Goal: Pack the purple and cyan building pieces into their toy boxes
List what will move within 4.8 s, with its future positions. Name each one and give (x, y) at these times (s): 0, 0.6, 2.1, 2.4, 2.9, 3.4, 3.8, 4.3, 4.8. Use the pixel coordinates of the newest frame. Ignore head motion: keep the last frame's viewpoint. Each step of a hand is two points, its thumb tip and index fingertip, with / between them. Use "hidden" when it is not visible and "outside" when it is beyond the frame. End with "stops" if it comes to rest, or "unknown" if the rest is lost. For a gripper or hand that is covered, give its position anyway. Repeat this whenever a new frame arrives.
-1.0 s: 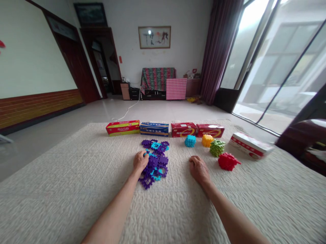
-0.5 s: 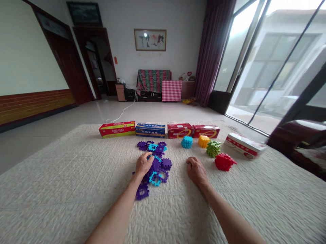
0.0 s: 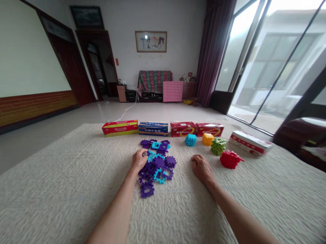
left hand: (145, 156)/(148, 151) (146, 157)/(150, 155) (158, 157)/(161, 152) (157, 158)/(159, 151) (157, 155)/(157, 153) (168, 148)/(167, 144) (166, 146)/(168, 143) (155, 150)/(157, 149) (154, 152)/(155, 152)
right hand: (195, 161)/(191, 161) (196, 161)/(191, 161) (182, 161)/(177, 160) (182, 160)/(177, 160) (184, 160)/(179, 159) (191, 156)/(187, 153) (189, 157)/(185, 152) (186, 159)/(182, 155) (186, 159)/(182, 155)

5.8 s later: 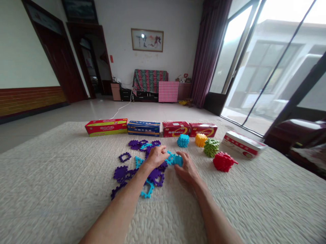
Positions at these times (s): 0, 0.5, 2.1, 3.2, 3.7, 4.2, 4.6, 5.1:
cyan square frame piece: (147, 190) (147, 190) (146, 180) (174, 160) stops
left hand: (164, 154)/(165, 147) (140, 159)/(144, 153) (141, 153)/(145, 150) (159, 151)/(163, 147) (149, 156)/(153, 152) (148, 150)/(147, 151) (148, 153)/(150, 151) (145, 152)/(146, 154)
right hand: (177, 165)/(175, 153) (173, 166)/(171, 158) (158, 191)/(148, 187) (178, 161)/(175, 157) (175, 165)/(171, 162) (175, 165)/(171, 161) (176, 165)/(172, 162) (175, 164)/(174, 159)

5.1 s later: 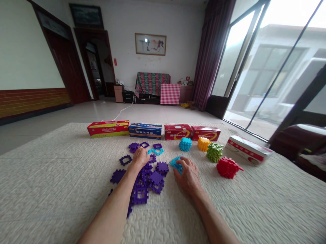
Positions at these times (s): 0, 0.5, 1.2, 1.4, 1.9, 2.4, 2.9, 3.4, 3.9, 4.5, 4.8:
cyan square frame piece: (176, 163) (176, 163) (176, 163) (176, 163) (176, 163) (176, 163) (176, 163) (190, 165) (189, 165) (192, 169) (194, 171)
cyan square piece with round hole: hidden hidden hidden hidden hidden hidden hidden (186, 165) (186, 165) (184, 171) (183, 171)
left hand: (147, 155)/(148, 157) (164, 154)/(167, 154) (158, 158)/(161, 153) (157, 159)/(160, 156) (161, 155)/(164, 155) (170, 176)/(170, 166) (156, 161)/(159, 157) (182, 158)/(181, 155) (182, 159)/(184, 156) (186, 163)/(187, 159) (180, 154)/(183, 156)
right hand: (177, 169)/(176, 163) (181, 166)/(181, 155) (177, 172)/(174, 165) (178, 171)/(174, 165) (181, 168)/(179, 158) (180, 168)/(179, 159) (182, 168)/(180, 161) (191, 163)/(192, 156) (188, 161)/(188, 157) (193, 171)/(186, 167) (190, 167)/(186, 167)

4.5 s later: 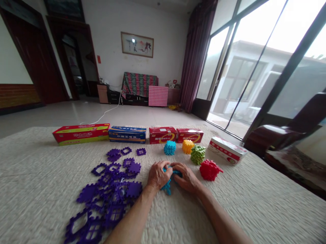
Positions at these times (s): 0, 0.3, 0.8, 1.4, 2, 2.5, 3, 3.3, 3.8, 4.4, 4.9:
cyan square window piece: hidden hidden (176, 161) (176, 162) (175, 161) (175, 159) (176, 156) (176, 150) (171, 142) stops
cyan square frame piece: (175, 174) (177, 176) (180, 179) (180, 179) (180, 179) (180, 179) (180, 179) (180, 179) (180, 179) (180, 179) (177, 178)
left hand: (169, 168)/(170, 164) (163, 159)/(166, 160) (162, 158)/(165, 159) (163, 159)/(165, 159) (158, 156)/(161, 155) (154, 155)/(157, 154) (154, 154)/(157, 153) (154, 154)/(157, 153) (155, 154)/(157, 154) (151, 154)/(153, 152) (152, 154)/(154, 152)
right hand: (176, 176)/(169, 172) (173, 173)/(169, 173) (179, 167)/(172, 160) (176, 165)/(173, 159) (176, 165)/(174, 156) (175, 164)/(174, 155) (177, 161)/(176, 152) (176, 154)/(177, 145) (172, 145)/(170, 137) (173, 167)/(165, 162) (179, 191)/(171, 172)

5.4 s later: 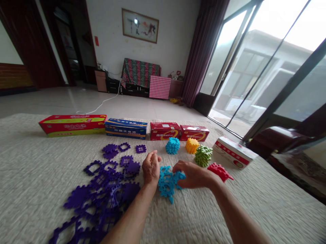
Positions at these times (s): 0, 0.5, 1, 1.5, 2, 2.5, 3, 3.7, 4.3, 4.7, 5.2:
cyan square frame piece: (179, 177) (176, 164) (180, 167) (180, 164) (179, 164) (175, 141) (173, 139) (173, 139) (173, 139) hidden hidden
solid cyan square piece: hidden (181, 182) (181, 182) (181, 182) (181, 182) (181, 182) (181, 182) (179, 172) (178, 164) (175, 137) (174, 138)
right hand: (182, 182)/(173, 174) (178, 164)/(174, 158) (185, 172)/(177, 163) (183, 168)/(176, 165) (180, 168)/(177, 159) (180, 148)/(174, 138) (182, 151)/(175, 143) (183, 171)/(176, 166) (181, 170)/(175, 159) (178, 141)/(172, 132) (175, 167)/(169, 162)

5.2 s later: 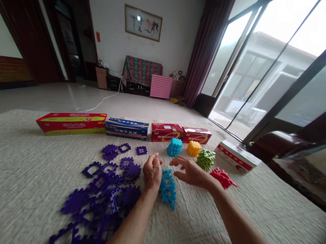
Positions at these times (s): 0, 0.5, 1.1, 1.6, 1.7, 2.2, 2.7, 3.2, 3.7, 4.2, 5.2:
cyan square frame piece: (168, 191) (168, 191) (168, 191) (166, 185) (170, 174) (182, 172) (180, 154) (178, 141) stops
cyan square piece with round hole: (168, 183) (167, 180) (170, 178) stops
right hand: (177, 172)/(171, 166) (172, 176)/(164, 170) (174, 191)/(166, 178) (172, 185)/(165, 187) (174, 174)/(169, 178) (183, 179)/(176, 166) (181, 161)/(176, 150) (181, 144)/(176, 136) (183, 151)/(180, 141) (180, 147)/(178, 142) (179, 156)/(176, 152)

